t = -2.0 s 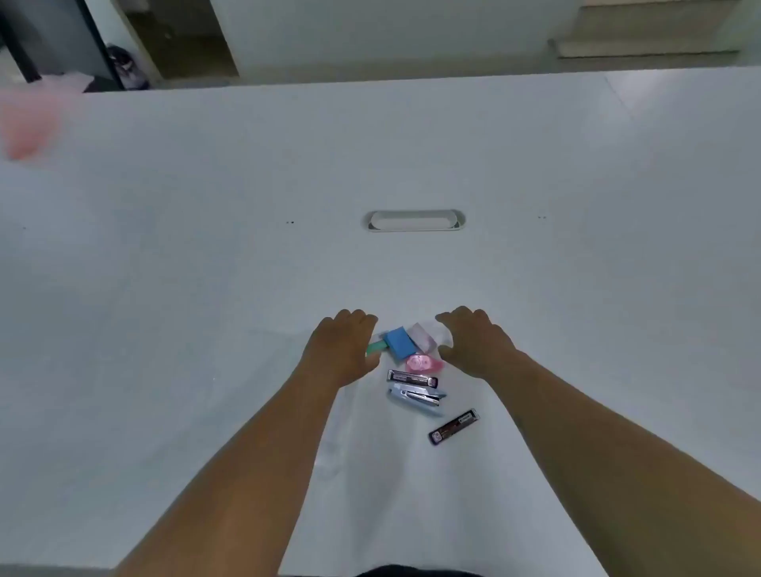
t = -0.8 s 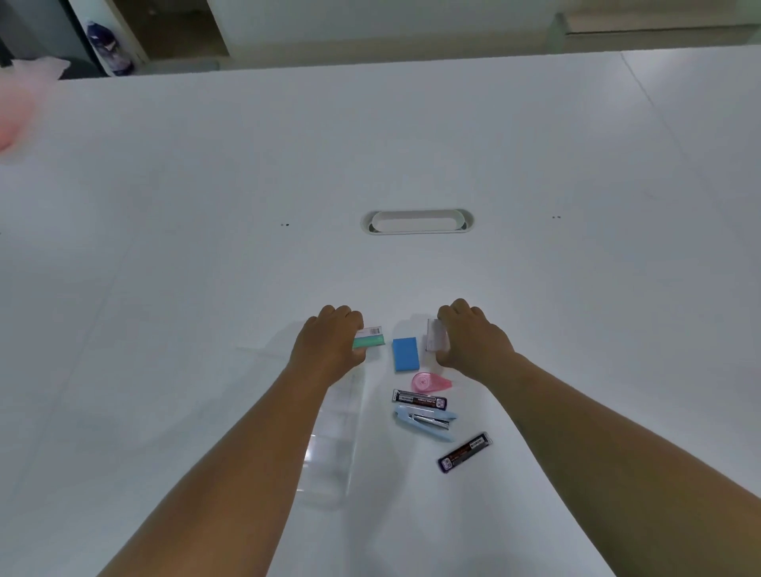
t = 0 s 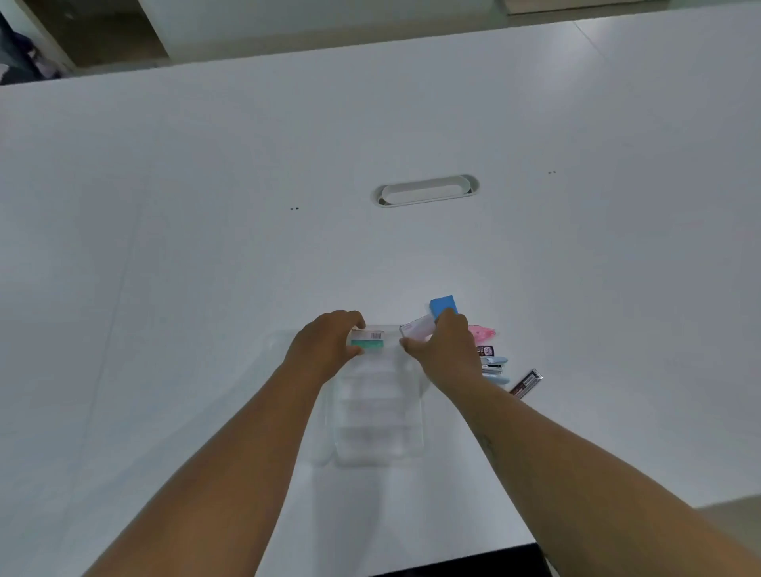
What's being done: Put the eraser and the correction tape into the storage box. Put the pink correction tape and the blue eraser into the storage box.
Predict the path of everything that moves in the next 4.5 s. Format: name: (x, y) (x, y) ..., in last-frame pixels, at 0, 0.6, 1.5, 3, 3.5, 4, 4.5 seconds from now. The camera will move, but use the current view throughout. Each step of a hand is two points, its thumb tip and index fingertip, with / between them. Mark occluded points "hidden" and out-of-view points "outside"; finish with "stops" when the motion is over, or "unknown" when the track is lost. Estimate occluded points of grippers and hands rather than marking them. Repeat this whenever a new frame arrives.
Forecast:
green and white eraser: (367, 340) (378, 341) (383, 330) hidden hidden (382, 322) (382, 322)
blue eraser: (442, 307) (442, 307) (441, 313) (508, 300) (459, 304) (426, 334) (406, 360)
pink correction tape: (480, 333) (480, 333) hidden (436, 308) (400, 334) (396, 344) (408, 338)
left hand: (363, 347)/(361, 328) (379, 353)/(373, 334) (390, 337)/(383, 318) (442, 316)/(431, 305) (411, 341)/(395, 325) (388, 348)/(367, 321) (353, 356)/(334, 324)
right hand: (403, 339)/(437, 324) (419, 332)/(433, 330) (455, 318)/(437, 290) (499, 306)/(506, 286) (448, 307)/(458, 290) (407, 337)/(425, 318) (390, 362)/(412, 344)

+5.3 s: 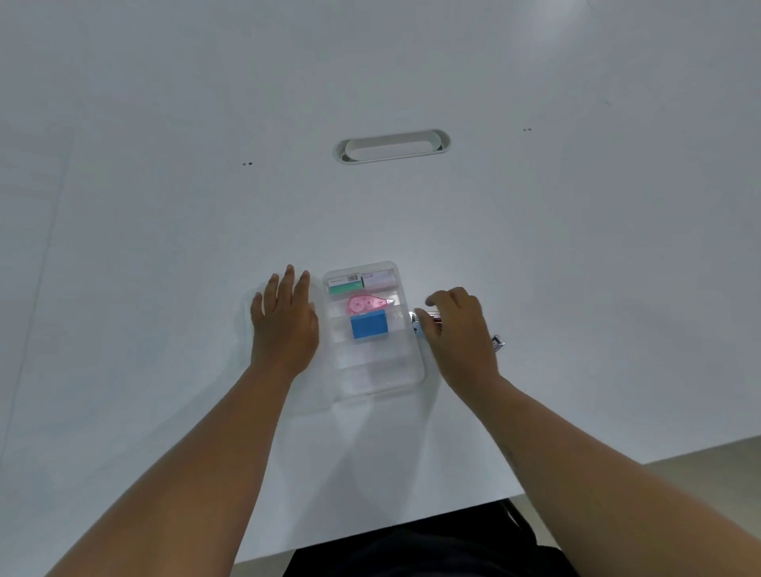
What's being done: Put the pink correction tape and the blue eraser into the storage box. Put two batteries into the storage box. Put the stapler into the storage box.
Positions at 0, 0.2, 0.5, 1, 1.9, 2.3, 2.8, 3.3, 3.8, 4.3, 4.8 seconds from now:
slim black battery-like case: (430, 318) (430, 318) (449, 315) (452, 304) (361, 332) (374, 354) (381, 314) stops
slim black battery-like case: (497, 344) (497, 344) (494, 352) (505, 351) (436, 322) (420, 333) (386, 348) (400, 311) stops
light blue stapler: (417, 328) (417, 328) (417, 328) (417, 328) (417, 328) (417, 328) (417, 328) (441, 331) (423, 311) (393, 337) (368, 326)
left hand: (310, 303)/(304, 273) (376, 303)/(370, 273) (438, 314)/(433, 302) (441, 306)/(438, 300) (360, 337)/(355, 325) (374, 356)/(369, 338) (340, 368)/(309, 328) (346, 350)/(314, 316) (345, 318)/(329, 294) (342, 324)/(330, 294) (341, 325)/(331, 294)
right hand: (424, 313)/(429, 309) (467, 338)/(481, 322) (470, 372)/(483, 340) (517, 367)/(516, 358) (459, 334)/(461, 325) (444, 342)/(446, 332) (399, 348)/(400, 329) (454, 339)/(442, 321) (428, 321)/(422, 303) (404, 347)/(394, 324) (400, 365)/(394, 324)

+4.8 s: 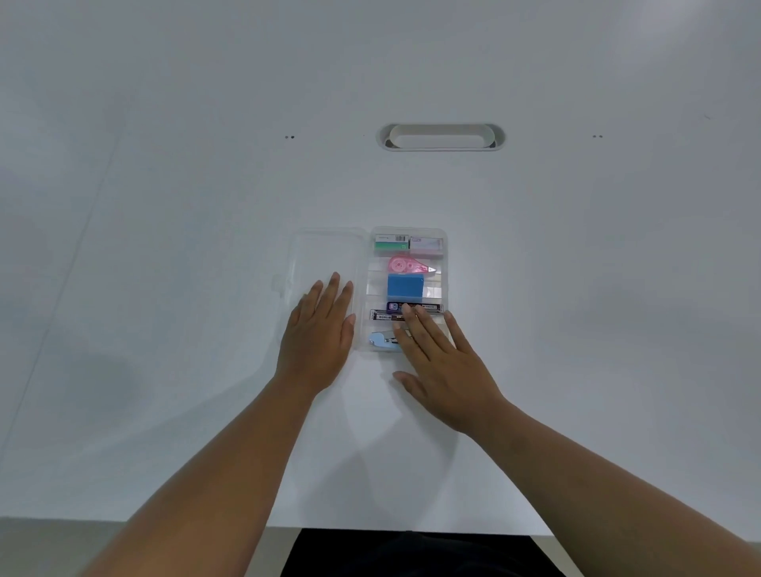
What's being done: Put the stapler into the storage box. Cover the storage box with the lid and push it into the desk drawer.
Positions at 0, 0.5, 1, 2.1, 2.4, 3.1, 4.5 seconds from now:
clear plastic storage box with hinged lid: (405, 290) (414, 316) (415, 311) (417, 317) (417, 315) (415, 310) (446, 194)
left hand: (349, 316)/(346, 283) (357, 282)/(389, 253) (401, 256)/(411, 236) (387, 214)/(384, 201) (371, 195)/(375, 199) (374, 272)/(378, 253) (418, 228)/(413, 204)
right hand: (399, 370)/(403, 326) (450, 300)/(447, 263) (452, 306)/(456, 292) (468, 215)/(456, 206) (479, 204)/(463, 201) (459, 278)/(451, 254) (480, 247)/(466, 211)

